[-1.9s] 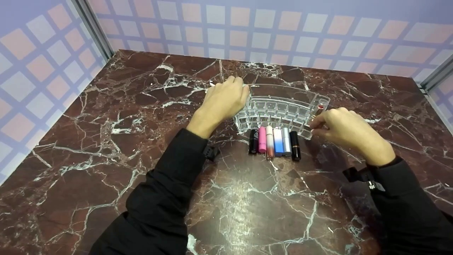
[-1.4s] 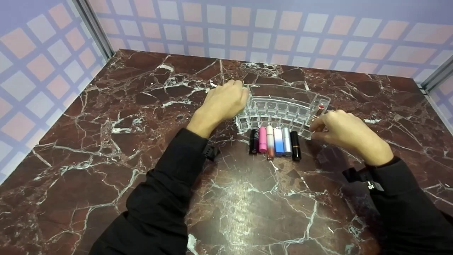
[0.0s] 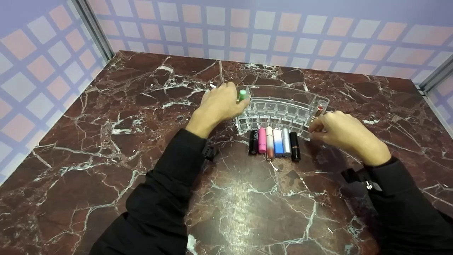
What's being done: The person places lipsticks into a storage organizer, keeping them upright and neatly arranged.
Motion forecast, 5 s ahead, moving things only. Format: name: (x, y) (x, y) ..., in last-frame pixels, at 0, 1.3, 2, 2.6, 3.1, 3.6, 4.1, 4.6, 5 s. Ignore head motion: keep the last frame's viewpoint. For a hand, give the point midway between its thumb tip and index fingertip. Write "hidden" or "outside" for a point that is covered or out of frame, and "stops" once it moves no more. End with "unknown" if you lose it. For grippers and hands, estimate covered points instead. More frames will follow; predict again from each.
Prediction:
black lipstick with gold band: (294, 147) (295, 147) (295, 149) (296, 150) (297, 149) (298, 150) (299, 145) (298, 137) (296, 130)
left hand: (239, 95) (235, 116) (235, 116) (235, 118) (235, 118) (235, 118) (237, 118) (243, 118) (254, 118)
right hand: (307, 134) (295, 137) (295, 138) (296, 139) (296, 142) (298, 143) (299, 138) (298, 134) (296, 128)

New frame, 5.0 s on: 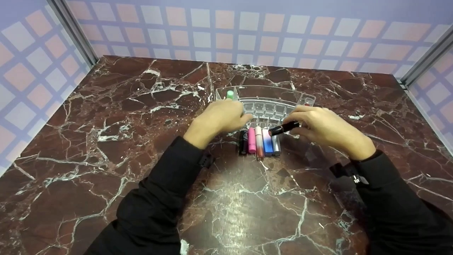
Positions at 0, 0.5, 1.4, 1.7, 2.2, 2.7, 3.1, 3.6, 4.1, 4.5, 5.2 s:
black lipstick with gold band: (285, 128) (283, 125) (280, 125) (278, 122) (275, 114) stops
left hand: (242, 119) (262, 125) (263, 129) (260, 125) (258, 119) (259, 121) (259, 125) (259, 128) (262, 130) (261, 129) (269, 132)
right hand: (285, 126) (284, 124) (283, 125) (282, 121) (285, 112) (287, 111) (287, 112) (287, 112) (283, 107) (278, 102) (275, 101)

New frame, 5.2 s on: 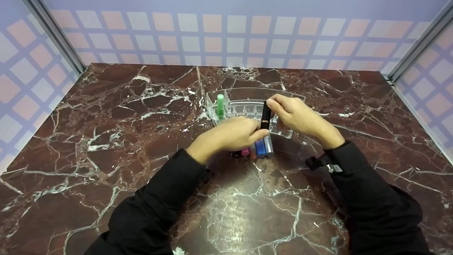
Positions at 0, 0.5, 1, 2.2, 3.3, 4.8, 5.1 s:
black lipstick with gold band: (265, 118) (268, 118) (267, 121) (269, 117) (281, 100) (284, 107) (283, 108)
left hand: (261, 134) (263, 135) (262, 137) (262, 134) (222, 119) (214, 122) (214, 121)
right hand: (265, 103) (266, 106) (264, 107) (264, 100) (281, 84) (280, 97) (281, 97)

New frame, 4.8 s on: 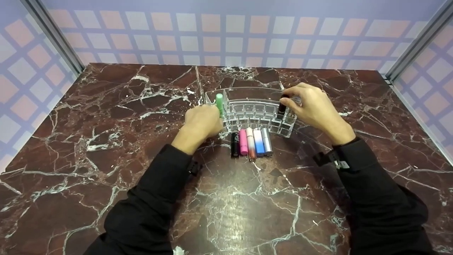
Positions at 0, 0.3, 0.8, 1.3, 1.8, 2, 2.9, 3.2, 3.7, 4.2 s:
right hand: (279, 97) (280, 97) (280, 97) (281, 97) (285, 93) (294, 98) (291, 130) stops

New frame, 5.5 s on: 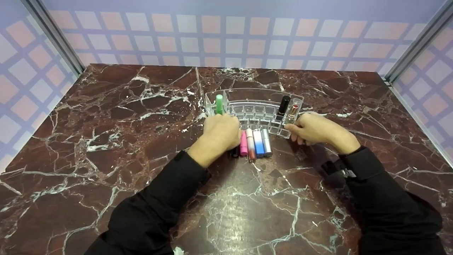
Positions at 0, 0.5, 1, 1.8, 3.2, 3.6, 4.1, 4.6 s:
black lipstick with white lettering: (234, 152) (234, 151) (230, 152) (222, 152) (221, 151) (222, 149) (226, 146) (229, 142)
left hand: (231, 130) (232, 129) (224, 135) (222, 135) (217, 136) (218, 135) (221, 131) (223, 127)

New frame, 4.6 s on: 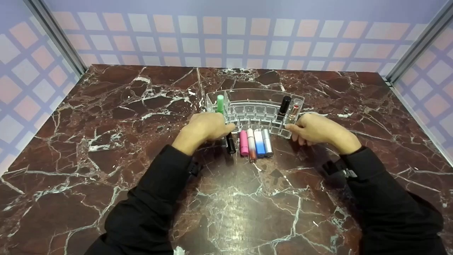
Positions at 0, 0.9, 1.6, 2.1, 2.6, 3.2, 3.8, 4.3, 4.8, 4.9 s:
black lipstick with white lettering: (230, 142) (233, 138) (236, 133) (240, 127) (243, 127) (250, 127) (255, 127) stops
left hand: (224, 127) (226, 121) (227, 116) (229, 111) (231, 112) (241, 114) (247, 112) (250, 113) stops
right hand: (288, 132) (288, 130) (284, 123) (278, 124) (271, 129) (261, 136) (261, 141) (259, 143) stops

